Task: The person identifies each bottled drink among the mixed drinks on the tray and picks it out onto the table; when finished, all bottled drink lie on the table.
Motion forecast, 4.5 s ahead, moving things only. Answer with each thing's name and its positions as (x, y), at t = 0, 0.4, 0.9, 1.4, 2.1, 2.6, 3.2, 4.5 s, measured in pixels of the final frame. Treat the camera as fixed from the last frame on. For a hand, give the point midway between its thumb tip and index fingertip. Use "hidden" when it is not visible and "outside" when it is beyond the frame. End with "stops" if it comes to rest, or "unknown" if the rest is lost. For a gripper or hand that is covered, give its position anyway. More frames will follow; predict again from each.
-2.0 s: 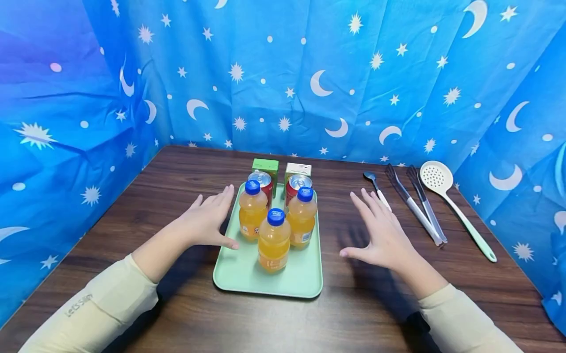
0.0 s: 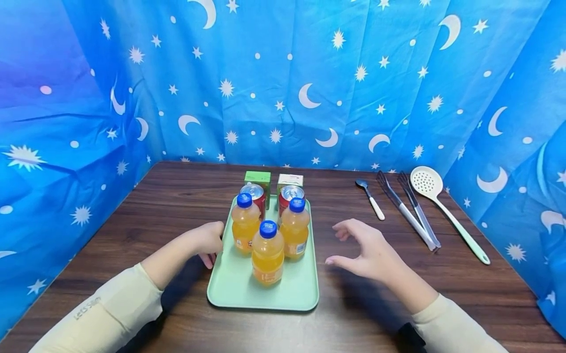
right hand: (334, 244) (330, 246) (321, 249) (311, 251) (298, 252) (293, 253) (288, 250) (277, 248)

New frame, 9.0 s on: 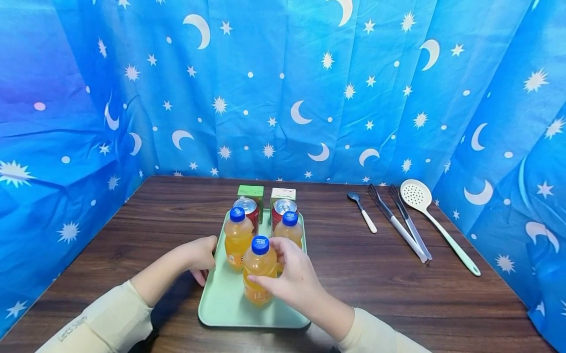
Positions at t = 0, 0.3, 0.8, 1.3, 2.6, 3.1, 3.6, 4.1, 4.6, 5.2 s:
orange soda bottle with blue cap: (260, 272) (260, 272) (260, 273) (261, 274) (265, 276) (268, 277) (270, 276) (272, 276) stops
right hand: (261, 259) (261, 259) (260, 260) (262, 261) (266, 263) (269, 264) (271, 264) (272, 263) stops

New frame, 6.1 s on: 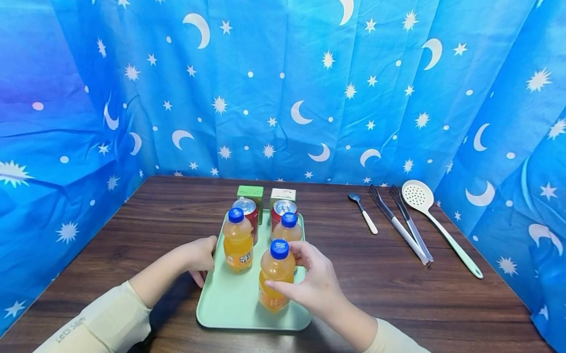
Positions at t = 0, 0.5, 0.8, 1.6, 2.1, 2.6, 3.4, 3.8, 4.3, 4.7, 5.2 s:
orange soda bottle with blue cap: (277, 277) (279, 277) (282, 277) (286, 277) (288, 277) (290, 277) (296, 276) (298, 276) (301, 276) stops
right hand: (277, 264) (280, 264) (282, 264) (288, 263) (289, 263) (291, 262) (297, 261) (300, 262) (303, 262) (305, 260) (307, 259)

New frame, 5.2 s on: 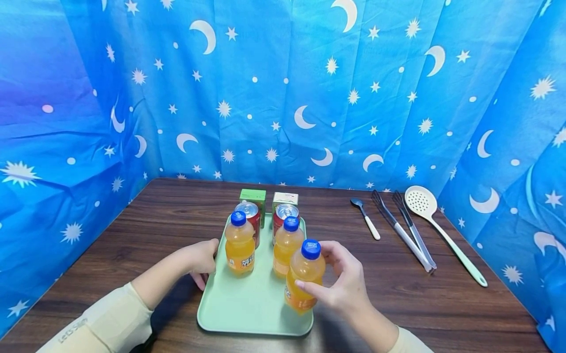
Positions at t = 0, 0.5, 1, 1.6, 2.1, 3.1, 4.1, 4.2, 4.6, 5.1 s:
orange soda bottle with blue cap: (305, 277) (307, 277) (308, 275) (311, 272) (315, 267) (322, 259) (329, 251) (329, 251) (330, 250) (333, 243)
right hand: (308, 263) (311, 262) (312, 260) (316, 257) (319, 253) (327, 245) (334, 239) (335, 238) (337, 236) (340, 230)

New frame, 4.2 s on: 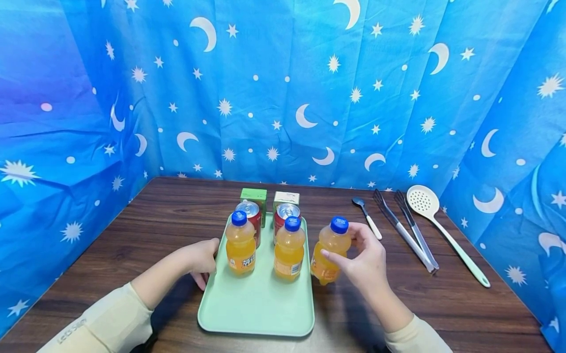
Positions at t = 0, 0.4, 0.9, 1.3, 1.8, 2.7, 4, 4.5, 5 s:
orange soda bottle with blue cap: (331, 252) (332, 250) (335, 244) (336, 241) stops
right hand: (337, 239) (338, 236) (341, 231) (342, 228) stops

